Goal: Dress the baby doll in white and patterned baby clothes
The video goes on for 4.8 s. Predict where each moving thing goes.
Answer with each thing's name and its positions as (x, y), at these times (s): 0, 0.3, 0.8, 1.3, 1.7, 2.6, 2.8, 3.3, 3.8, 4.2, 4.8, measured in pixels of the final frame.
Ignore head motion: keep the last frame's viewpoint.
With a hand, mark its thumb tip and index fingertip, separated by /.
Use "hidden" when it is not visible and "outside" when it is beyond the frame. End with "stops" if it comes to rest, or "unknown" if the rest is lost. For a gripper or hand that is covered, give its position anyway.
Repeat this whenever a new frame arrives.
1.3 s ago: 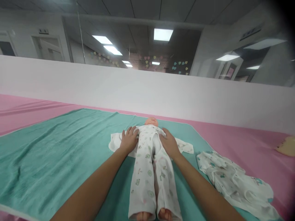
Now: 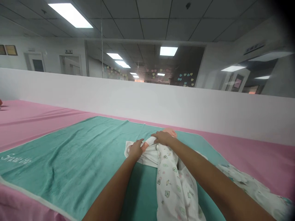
baby doll with white cloth body: (168, 146) (168, 147) (166, 146) (166, 144) (172, 144) (156, 142) (157, 141) (152, 143) (157, 145) stops
white baby pants with green print: (175, 182) (175, 182) (175, 182) (175, 182) (175, 182) (175, 182) (175, 182) (175, 182) (175, 182) (162, 168) (163, 177)
white baby shirt with green print: (148, 157) (148, 157) (148, 157) (144, 155) (184, 155) (181, 159) (182, 159) (171, 156) (177, 160) (182, 159) (182, 159)
left hand: (142, 147)/(144, 141) (144, 147)/(142, 145) (143, 145)/(142, 142) (140, 145)/(139, 142) (157, 139)/(155, 134) (176, 153)/(179, 148) (180, 153)/(183, 152) (175, 138)/(174, 134) (179, 146)/(176, 143) (154, 143)/(151, 139) (156, 149)/(154, 149)
right hand: (155, 141)/(152, 137) (153, 142)/(151, 136) (152, 141)/(152, 136) (191, 153)/(190, 150) (195, 150)/(196, 153) (204, 149)/(202, 155) (202, 150)/(201, 156) (204, 149)/(201, 155) (206, 148)/(202, 153) (175, 154)/(174, 144) (170, 155)/(170, 151)

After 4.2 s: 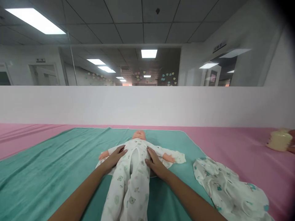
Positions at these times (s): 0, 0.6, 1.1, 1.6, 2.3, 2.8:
white baby pants with green print: (130, 178) (131, 188) (130, 196) (133, 192) (131, 220) outside
left hand: (126, 150)/(127, 145) (129, 156)/(127, 157) (115, 184)/(123, 159) (124, 173)/(125, 169) (123, 201)/(122, 201) outside/(130, 214)
right hand: (149, 158)/(149, 146) (143, 160)/(146, 155) (146, 180)/(144, 161) (150, 164)/(149, 166) (148, 192)/(151, 196) outside/(148, 208)

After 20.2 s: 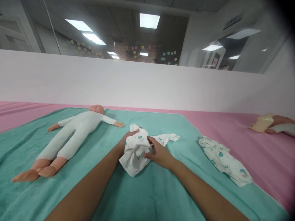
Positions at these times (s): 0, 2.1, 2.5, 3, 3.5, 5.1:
white baby shirt with teal print: (140, 149) (168, 160) (166, 147) (154, 142) (148, 145) outside
left hand: (139, 130)/(143, 130) (159, 157)/(164, 146) (140, 132)/(140, 135) (124, 128)/(124, 126) (130, 129)/(129, 127) unknown
right hand: (144, 155)/(144, 140) (178, 142)/(166, 134) (187, 134)/(181, 135) (184, 131)/(187, 133) (164, 144)/(164, 130) outside/(193, 220)

